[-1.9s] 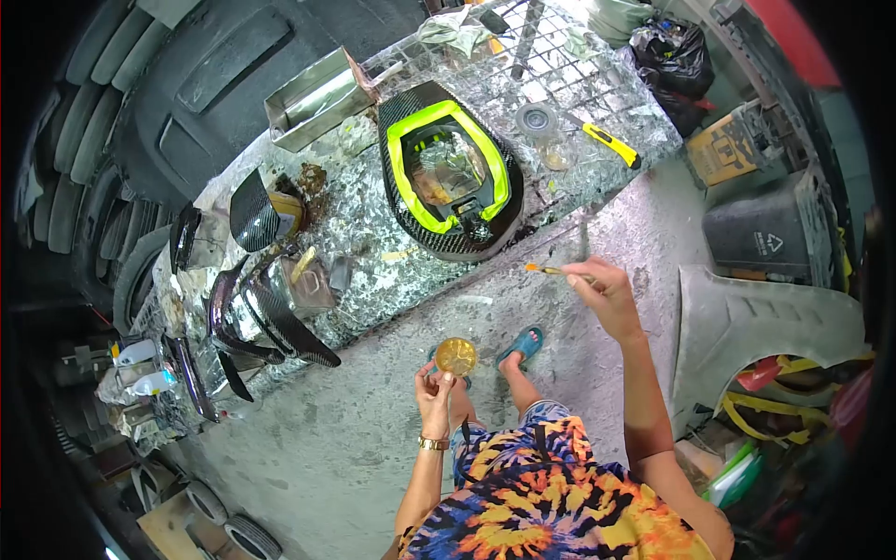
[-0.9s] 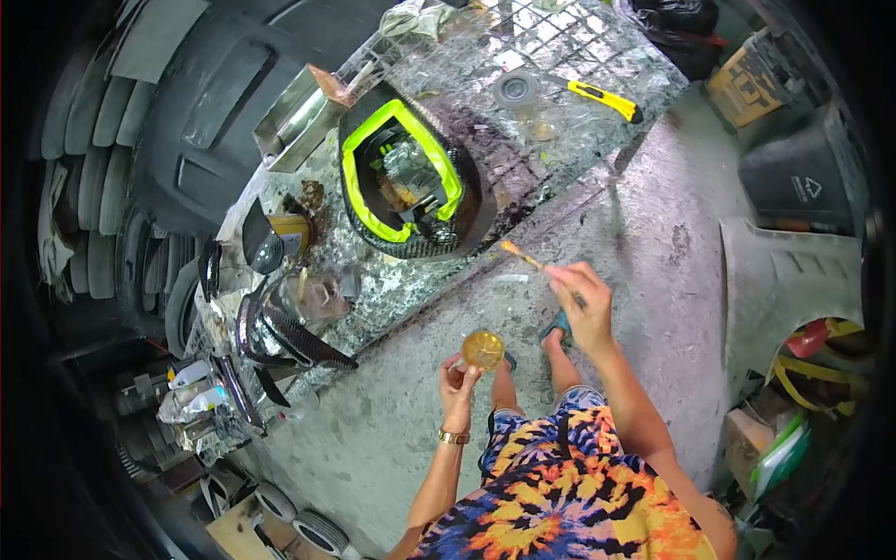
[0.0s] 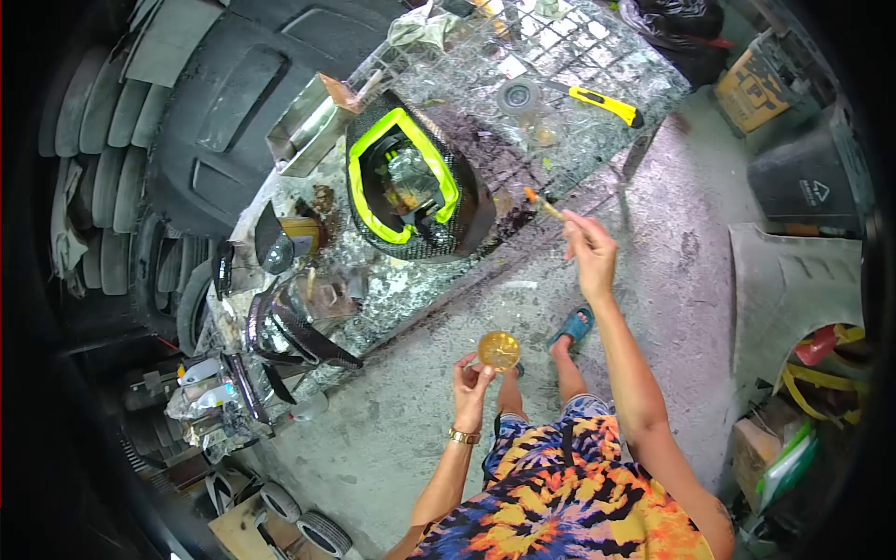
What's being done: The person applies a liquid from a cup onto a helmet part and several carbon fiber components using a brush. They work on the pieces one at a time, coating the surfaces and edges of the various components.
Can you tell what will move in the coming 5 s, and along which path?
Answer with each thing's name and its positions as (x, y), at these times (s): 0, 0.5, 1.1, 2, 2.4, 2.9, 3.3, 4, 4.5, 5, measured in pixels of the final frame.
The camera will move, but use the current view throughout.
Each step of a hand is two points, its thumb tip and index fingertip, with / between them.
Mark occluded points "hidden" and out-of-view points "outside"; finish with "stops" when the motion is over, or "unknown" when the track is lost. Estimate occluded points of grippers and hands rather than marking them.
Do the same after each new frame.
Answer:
clear plastic cup of amber resin: (498, 351) (501, 351) (496, 349) (480, 354) (474, 356) (477, 361) (472, 378) (486, 316) (528, 276) (534, 286)
small paintbrush with orange bristles: (552, 210) (514, 253) (468, 197) (463, 242) (438, 245) (487, 316) (553, 328) (494, 315) (451, 110) (491, 173)
left hand: (488, 367)/(475, 355) (492, 366)/(479, 355) (488, 366)/(477, 355) (473, 370)/(463, 361) (466, 372)/(457, 364) (468, 379)/(456, 369) (461, 400)/(447, 384) (482, 341)/(456, 324) (525, 302)/(496, 297) (527, 309)/(509, 313)
right hand: (565, 227)/(559, 216) (546, 262)/(535, 254) (490, 192)/(483, 188) (482, 236)/(477, 227) (459, 247)/(455, 237) (513, 327)/(502, 317) (583, 335)/(577, 322) (499, 321)/(498, 313) (444, 75)/(450, 90) (538, 194)/(517, 172)

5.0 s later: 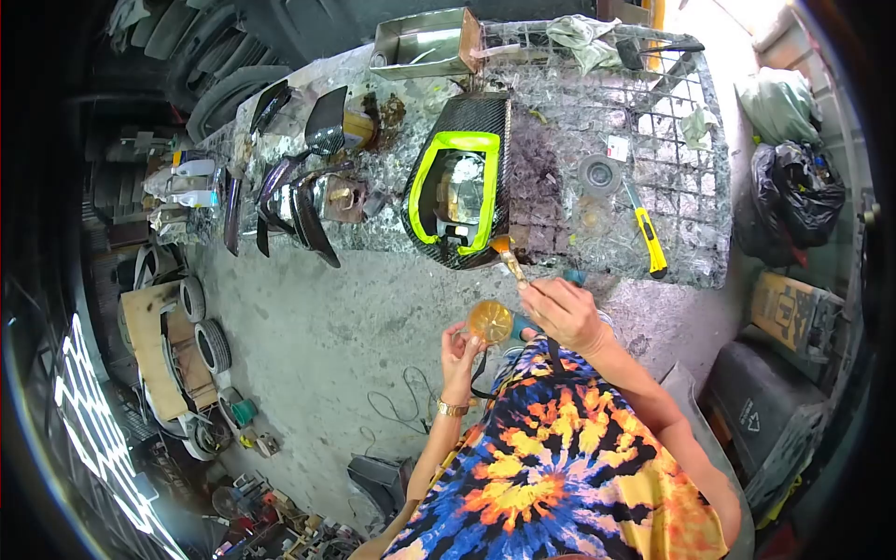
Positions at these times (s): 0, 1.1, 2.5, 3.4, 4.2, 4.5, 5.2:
clear plastic cup of amber resin: (490, 322) (491, 321) (558, 246) (546, 287) (511, 313) (450, 348) (328, 185)
small paintbrush with orange bristles: (514, 267) (531, 250) (555, 171) (519, 159) (524, 66) (523, 111) (502, 29)
left hand: (473, 335)/(462, 323) (477, 333)/(468, 322) (553, 264)/(536, 262) (539, 303)/(524, 296) (496, 332)/(489, 330) (437, 369)/(437, 369) (300, 213)/(303, 202)
right hand: (529, 303)/(527, 287) (546, 250)/(545, 243) (560, 147)/(559, 157) (540, 178)/(534, 161) (534, 58)/(533, 61) (543, 128)/(538, 116) (525, 8)/(517, 15)

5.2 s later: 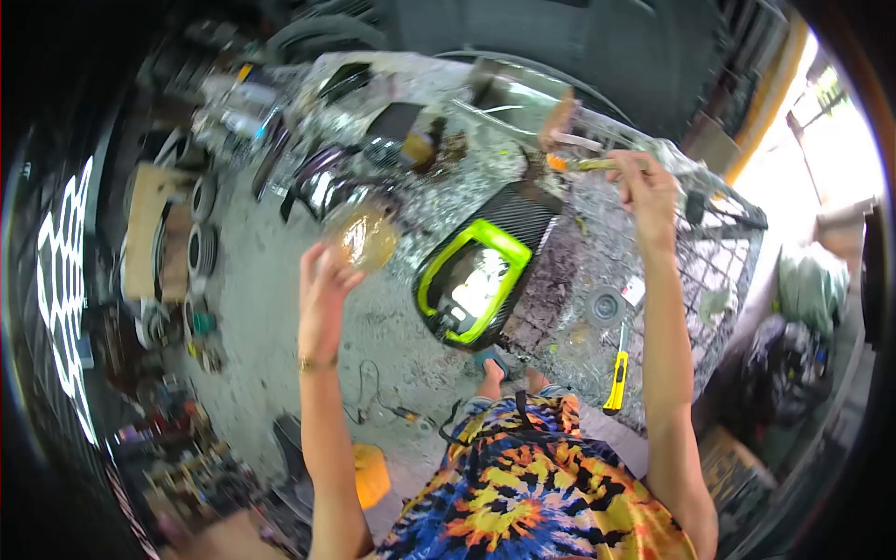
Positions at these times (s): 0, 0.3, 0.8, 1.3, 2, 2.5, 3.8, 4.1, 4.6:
clear plastic cup of amber resin: (360, 238) (399, 193) (369, 247) (366, 286) (362, 288) (363, 290) (423, 196) (422, 200) (402, 207)
small paintbrush with orange bristles: (587, 164) (389, 190) (455, 212) (414, 233) (411, 247) (400, 274) (426, 181) (489, 202) (558, 251)
left hand: (325, 258)/(332, 241) (377, 201)/(367, 195) (355, 260)/(350, 248) (351, 299)/(348, 288) (349, 299)/(348, 284) (350, 303)/(348, 287) (409, 204)/(399, 189) (409, 209)/(398, 196) (382, 214)/(377, 204)
right hand: (620, 156)/(609, 156) (402, 186)/(402, 176) (460, 176)/(464, 192) (419, 246)/(420, 236) (412, 242)/(418, 239) (402, 263)/(412, 265) (436, 183)/(436, 175) (510, 205)/(505, 200) (583, 260)/(576, 254)

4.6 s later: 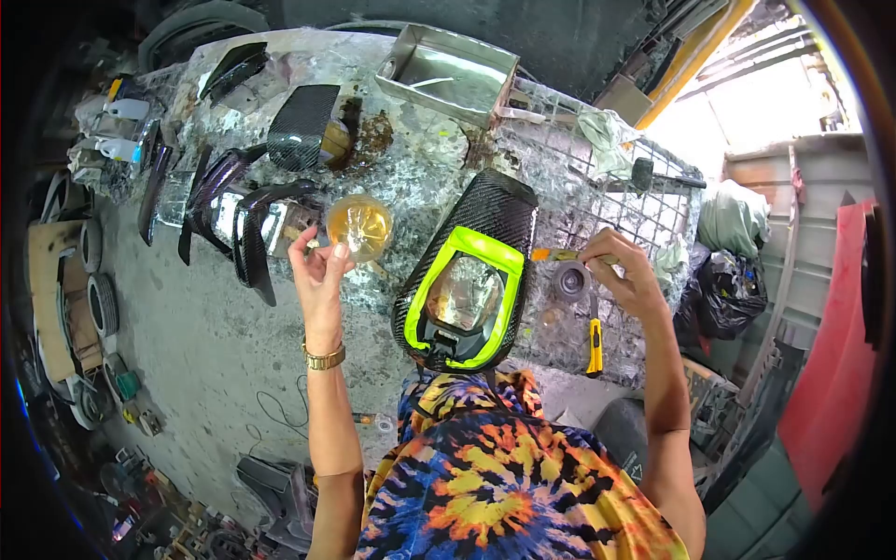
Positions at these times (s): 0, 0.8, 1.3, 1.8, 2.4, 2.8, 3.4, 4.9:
clear plastic cup of amber resin: (358, 228) (359, 215) (429, 161) (387, 188) (371, 211) (365, 216) (370, 214) (380, 202)
small paintbrush with orange bristles: (564, 255) (551, 225) (454, 159) (558, 216) (482, 153) (512, 159) (518, 161) (570, 220)
left hand: (337, 244)/(319, 228) (335, 234)/(315, 212) (419, 170)/(383, 148) (366, 198)/(345, 185) (354, 227)/(329, 212) (349, 230)/(324, 215) (353, 229)/(328, 214) (362, 215)/(336, 198)
right hand: (592, 261)/(586, 256) (567, 222)/(567, 216) (474, 161)/(469, 155) (571, 214)/(574, 212) (476, 124)/(488, 135) (521, 151)/(521, 150) (527, 154)/(526, 157) (584, 219)/(580, 217)

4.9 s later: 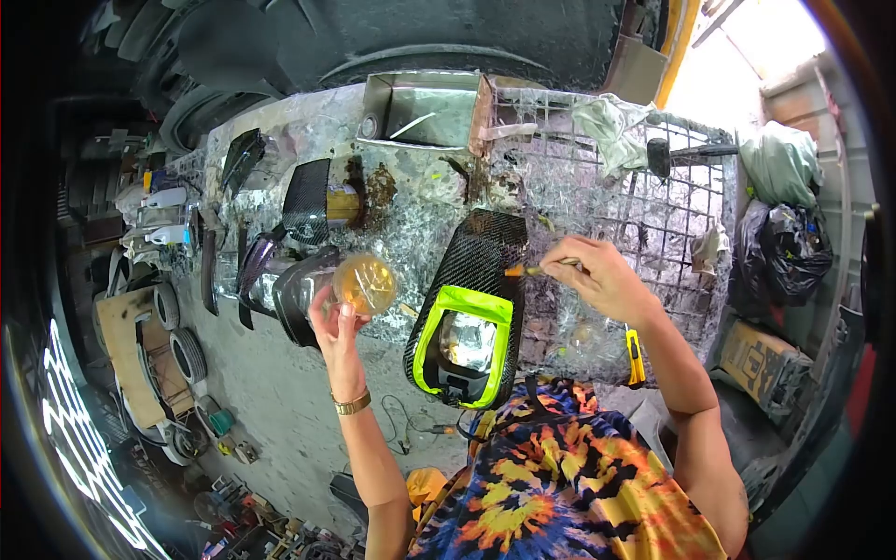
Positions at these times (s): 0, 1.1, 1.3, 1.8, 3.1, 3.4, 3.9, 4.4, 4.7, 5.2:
clear plastic cup of amber resin: (364, 284) (353, 342) (354, 342) (268, 290) (214, 221) (227, 213) (234, 200) (251, 194) (246, 199) (259, 196)
small paintbrush with orange bristles: (536, 270) (472, 246) (502, 243) (238, 331) (284, 199) (265, 201) (288, 145) (277, 194) (319, 200) (264, 197)
left hand: (346, 304)/(330, 286) (340, 367)/(321, 346) (338, 364)/(322, 339) (256, 302)/(246, 271) (203, 231)/(206, 218) (217, 221)/(220, 208) (226, 204)/(227, 190) (240, 199)/(243, 183) (236, 202)/(236, 187) (249, 200)/(250, 176)
right hand: (550, 267)/(551, 262) (487, 245)/(487, 236) (534, 233)/(527, 230) (244, 338)/(243, 328) (276, 181)/(289, 185) (267, 209)/(273, 203) (285, 133)/(293, 136) (279, 176)/(283, 182) (320, 185)/(325, 189) (266, 192)/(271, 191)

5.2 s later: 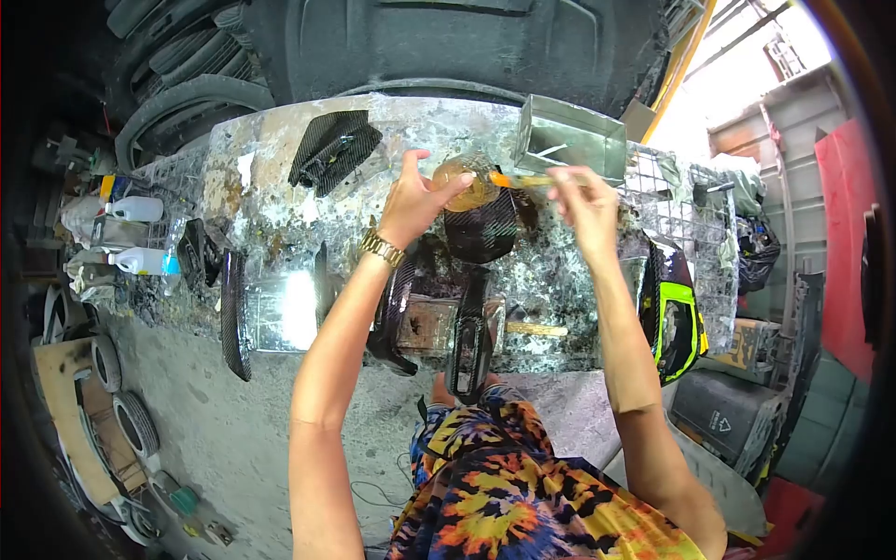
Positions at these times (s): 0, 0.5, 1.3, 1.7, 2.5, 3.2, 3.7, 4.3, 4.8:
clear plastic cup of amber resin: (465, 182) (422, 176) (394, 180) (391, 176) (381, 177) (378, 184) (376, 187) (428, 186) (405, 199)
small paintbrush with orange bristles: (529, 181) (526, 191) (499, 166) (481, 195) (464, 222) (453, 172) (463, 139) (504, 195) (486, 256)
left hand: (470, 181)/(424, 155) (415, 177)/(376, 161) (386, 184)/(349, 172) (383, 180)/(348, 167) (375, 182)/(342, 169) (371, 188)/(338, 174) (373, 191)/(339, 178) (426, 186)/(388, 164) (398, 202)/(364, 182)
right hand: (561, 174)/(550, 175) (537, 162)/(538, 174) (504, 139)/(509, 150) (494, 201)/(496, 194) (478, 229)/(479, 221) (464, 177)/(465, 170) (467, 118)/(470, 126) (539, 190)/(528, 190) (510, 250)/(506, 248)

